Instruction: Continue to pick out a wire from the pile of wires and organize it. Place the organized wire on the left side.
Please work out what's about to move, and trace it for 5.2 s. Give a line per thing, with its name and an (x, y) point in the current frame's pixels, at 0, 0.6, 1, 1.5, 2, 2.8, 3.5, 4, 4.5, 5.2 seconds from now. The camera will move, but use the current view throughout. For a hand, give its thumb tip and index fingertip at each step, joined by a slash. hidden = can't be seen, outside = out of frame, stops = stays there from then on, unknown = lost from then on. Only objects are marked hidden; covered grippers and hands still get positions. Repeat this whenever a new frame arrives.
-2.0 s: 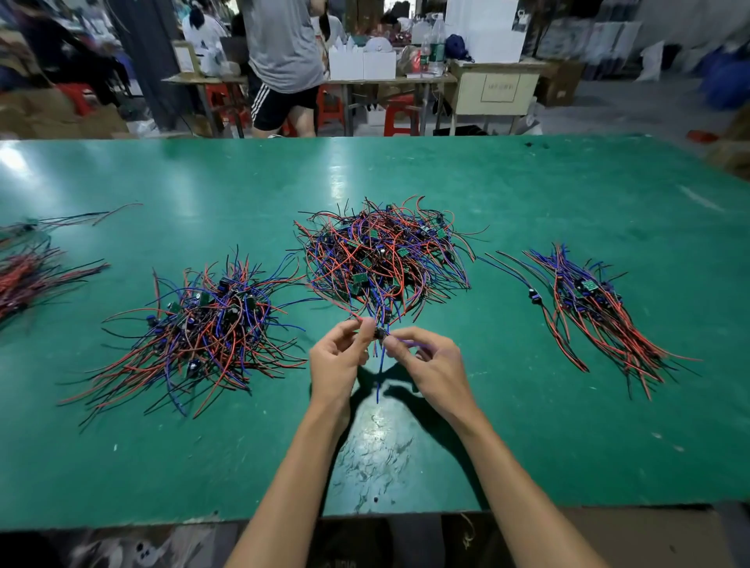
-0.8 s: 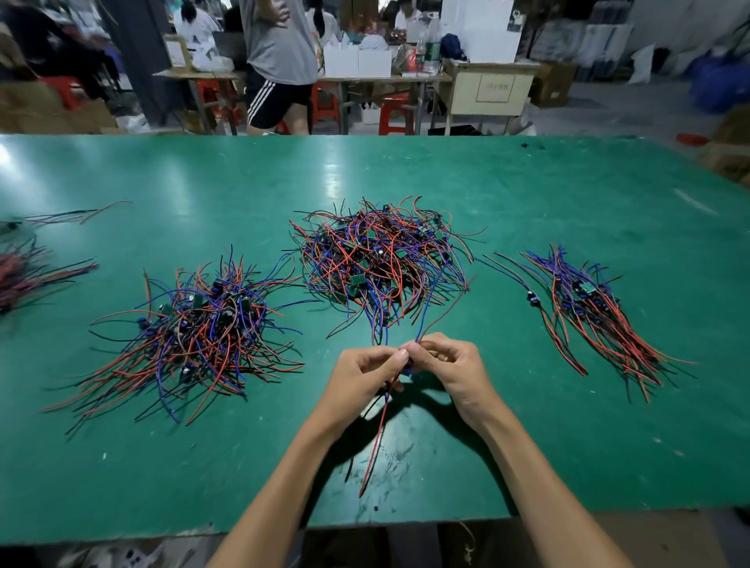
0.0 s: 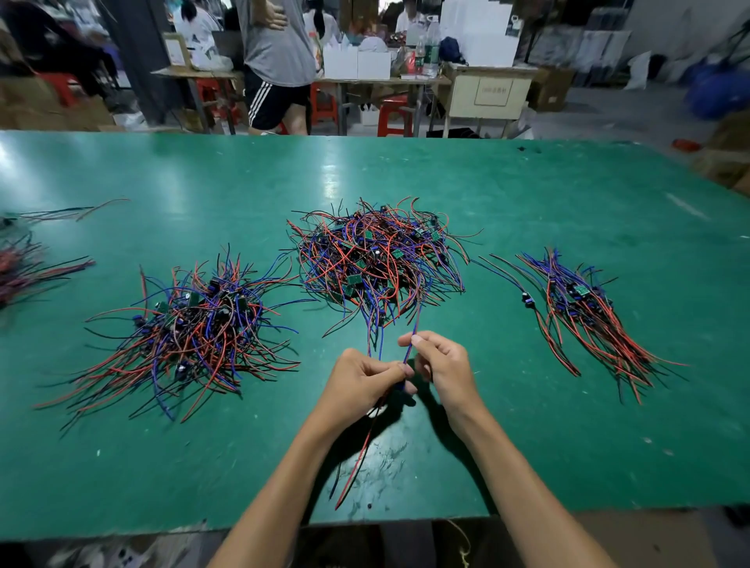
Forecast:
small circuit board with red, black and blue wires: (400, 382) (400, 389) (416, 355) (434, 348) (430, 340) (535, 296) hidden hidden hidden hidden
small circuit board with blue wire: hidden hidden hidden hidden hidden (378, 327) (387, 321) (396, 352) (262, 245) hidden
left hand: (407, 368)/(413, 381) (406, 375)/(414, 389) (404, 369)/(410, 357) (407, 361)/(411, 373) (409, 366)/(405, 359) (367, 342)/(371, 325) (351, 346)/(357, 327) (401, 357)/(393, 350) (280, 245)/(274, 248) (379, 315)/(371, 328)
right hand: (414, 338)/(400, 345) (417, 331)/(400, 335) (427, 325)/(410, 332) (452, 321)/(436, 320) (457, 320)/(439, 313) (521, 253)/(515, 268) (413, 354)/(417, 355) (447, 353)/(447, 348) (452, 352)/(468, 332) (434, 359)/(441, 345)

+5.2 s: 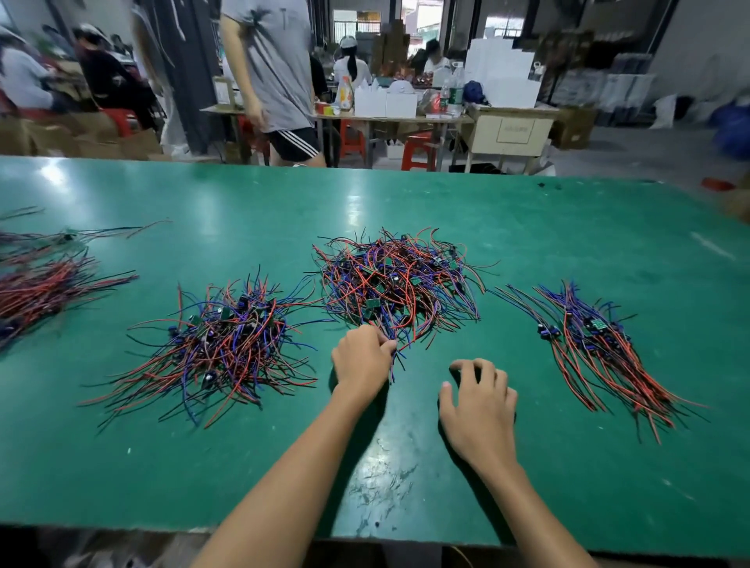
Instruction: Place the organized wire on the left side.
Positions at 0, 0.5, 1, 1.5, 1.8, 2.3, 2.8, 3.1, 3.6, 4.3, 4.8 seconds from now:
small circuit board with red, black and blue wires: (373, 306) (376, 311) (395, 328) (379, 344) (418, 343) (435, 327) (376, 345) (388, 343) (412, 362) (438, 379) (446, 377)
left hand: (395, 337)/(387, 349) (397, 348)/(398, 365) (423, 374)/(418, 388) (369, 328)/(373, 339) (382, 329)/(376, 329) (379, 329)/(349, 315) (358, 322)/(389, 339) (378, 337)/(394, 334) (403, 365)/(408, 349) (410, 354)/(422, 366) (428, 424)/(440, 383)
right hand: (447, 383)/(455, 370) (451, 383)/(457, 370) (423, 341)/(410, 365) (433, 358)/(425, 353) (465, 350)/(450, 347) (484, 353)/(469, 350) (445, 377)/(427, 356) (424, 356)/(429, 352) (426, 356)/(422, 359) (440, 362)/(438, 370) (448, 354)/(443, 357)

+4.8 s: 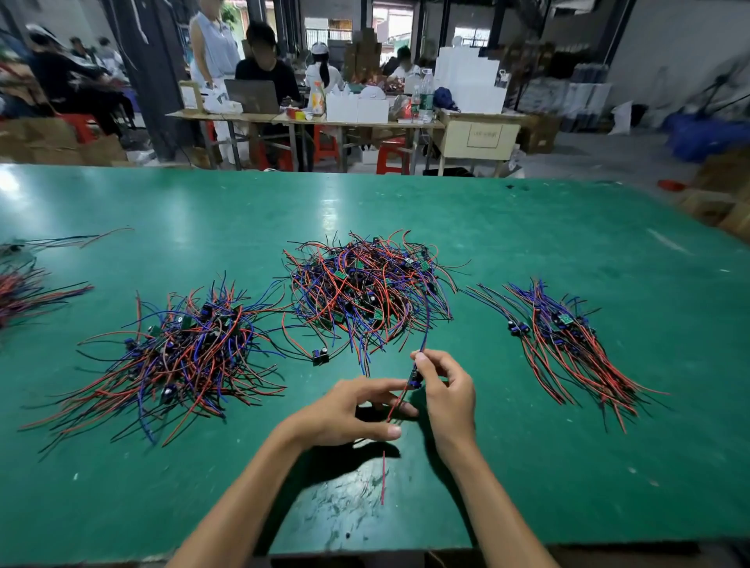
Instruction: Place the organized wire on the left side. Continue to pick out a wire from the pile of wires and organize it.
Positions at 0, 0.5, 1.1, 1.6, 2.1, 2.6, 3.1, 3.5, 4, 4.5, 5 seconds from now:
small circuit board with red, black and blue wires: (416, 378) (398, 382) (400, 407) (394, 400) (354, 346) (389, 350) (401, 372) (390, 379) (386, 377) (386, 381) (386, 388)
left hand: (398, 428)/(410, 385) (400, 373)/(415, 374) (409, 392)/(421, 406) (401, 385)/(415, 395) (343, 344)/(350, 336) (385, 364)/(383, 355) (395, 365)/(396, 360) (393, 379)/(396, 375) (392, 372)/(394, 372) (391, 374)/(394, 376) (392, 376)/(391, 385)
right hand: (418, 355)/(413, 358) (401, 360)/(395, 359) (422, 354)/(406, 358) (444, 345)/(430, 346) (359, 385)/(372, 365) (400, 346)/(391, 352) (400, 360)/(398, 377) (399, 364)/(405, 375) (399, 363)/(406, 376) (396, 363)/(401, 372) (403, 362)/(391, 366)

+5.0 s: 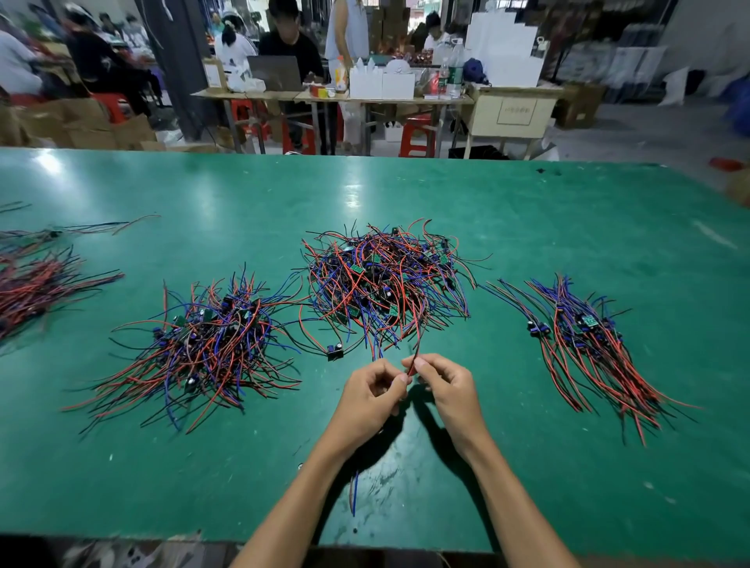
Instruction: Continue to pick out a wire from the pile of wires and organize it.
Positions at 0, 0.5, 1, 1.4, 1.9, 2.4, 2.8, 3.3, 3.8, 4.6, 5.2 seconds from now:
small circuit board with red, black and blue wires: (398, 388) (398, 402) (401, 378) (428, 359) (427, 367) (425, 359) (428, 353) (479, 313) hidden hidden hidden
small circuit board with red, black and blue wires: hidden hidden hidden hidden hidden hidden hidden hidden (394, 312) (377, 345) (412, 370)
left hand: (404, 376)/(404, 386) (411, 394)/(404, 404) (397, 360)/(412, 370) (395, 373)/(397, 363) (384, 379)/(386, 373) (378, 374)/(377, 374) (374, 369)/(374, 369) (355, 363)/(355, 363) (359, 369)/(362, 368) (369, 338)/(383, 361) (399, 381)/(377, 390)
right hand: (416, 362)/(404, 367) (462, 347)/(453, 342) (425, 356)/(420, 354) (455, 347)/(451, 341) (449, 352)/(446, 339) (452, 345)/(450, 345) (457, 344)/(456, 345) (499, 322)/(499, 325) (520, 341)/(521, 332) (363, 393)/(372, 396) (411, 357)/(405, 357)

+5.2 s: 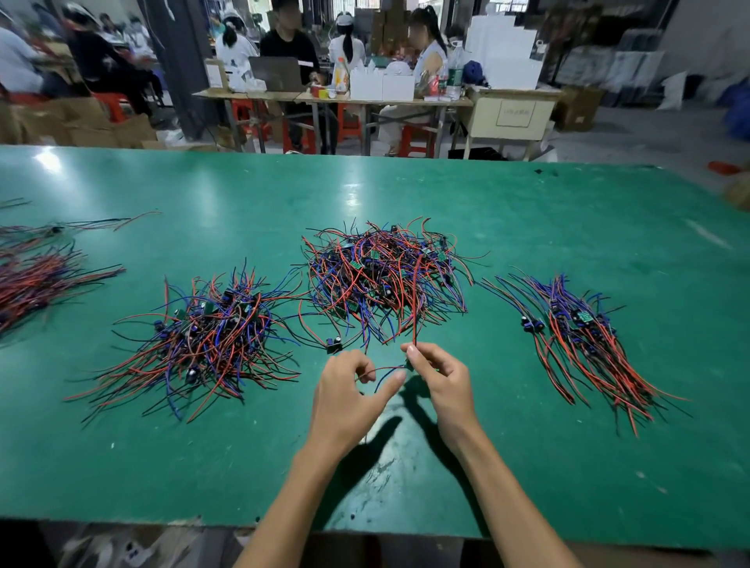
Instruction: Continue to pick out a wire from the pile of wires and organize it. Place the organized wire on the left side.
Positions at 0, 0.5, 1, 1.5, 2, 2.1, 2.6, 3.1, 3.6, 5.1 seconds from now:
small circuit board with red, black and blue wires: (410, 362) (415, 354) (423, 368) (417, 389) (417, 388) (416, 387) (413, 390) (415, 392) (387, 353) (418, 382)
left hand: (398, 372)/(376, 381) (403, 376)/(407, 369) (419, 365)/(425, 367) (416, 371)/(424, 380) (415, 376)/(425, 387) (416, 375)/(422, 388) (416, 384)/(416, 395) (422, 381)/(425, 391) (382, 346)/(386, 344) (421, 370)/(438, 386)
right hand: (409, 349)/(404, 349) (427, 347)/(420, 343) (424, 352)/(414, 347) (418, 367)/(406, 366) (416, 370)/(403, 367) (417, 367)/(403, 367) (425, 354)/(409, 358) (453, 324)/(427, 325) (387, 374)/(394, 359) (418, 351)/(411, 357)

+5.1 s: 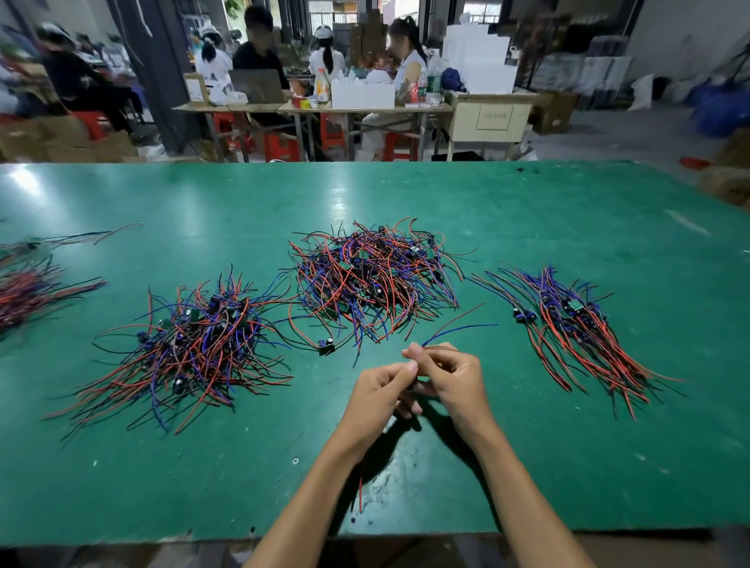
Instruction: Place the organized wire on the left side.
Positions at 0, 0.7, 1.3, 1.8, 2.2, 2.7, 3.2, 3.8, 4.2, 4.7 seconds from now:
small circuit board with red, black and blue wires: (411, 377) (412, 384) (405, 382) (422, 368) (427, 365) (425, 359) (536, 303) hidden hidden hidden
small circuit board with red, black and blue wires: (326, 347) (326, 347) (326, 347) (326, 347) (326, 347) (326, 347) (326, 347) (329, 348) (342, 360) (370, 354)
left hand: (414, 365)/(431, 381) (412, 372)/(422, 393) (408, 371)/(420, 391) (410, 377)/(422, 384) (416, 376)/(419, 371) (420, 377)/(409, 369) (359, 357)/(368, 347) (330, 377)/(315, 353) (317, 378)/(312, 362) (352, 345)/(360, 347)
right hand: (410, 346)/(403, 353) (426, 342)/(410, 348) (428, 322)/(406, 339) (424, 337)/(423, 353) (438, 337)/(427, 335) (443, 333)/(428, 330) (517, 290)/(538, 296) (335, 348)/(339, 343) (340, 374)/(335, 350) (364, 355)/(360, 344)

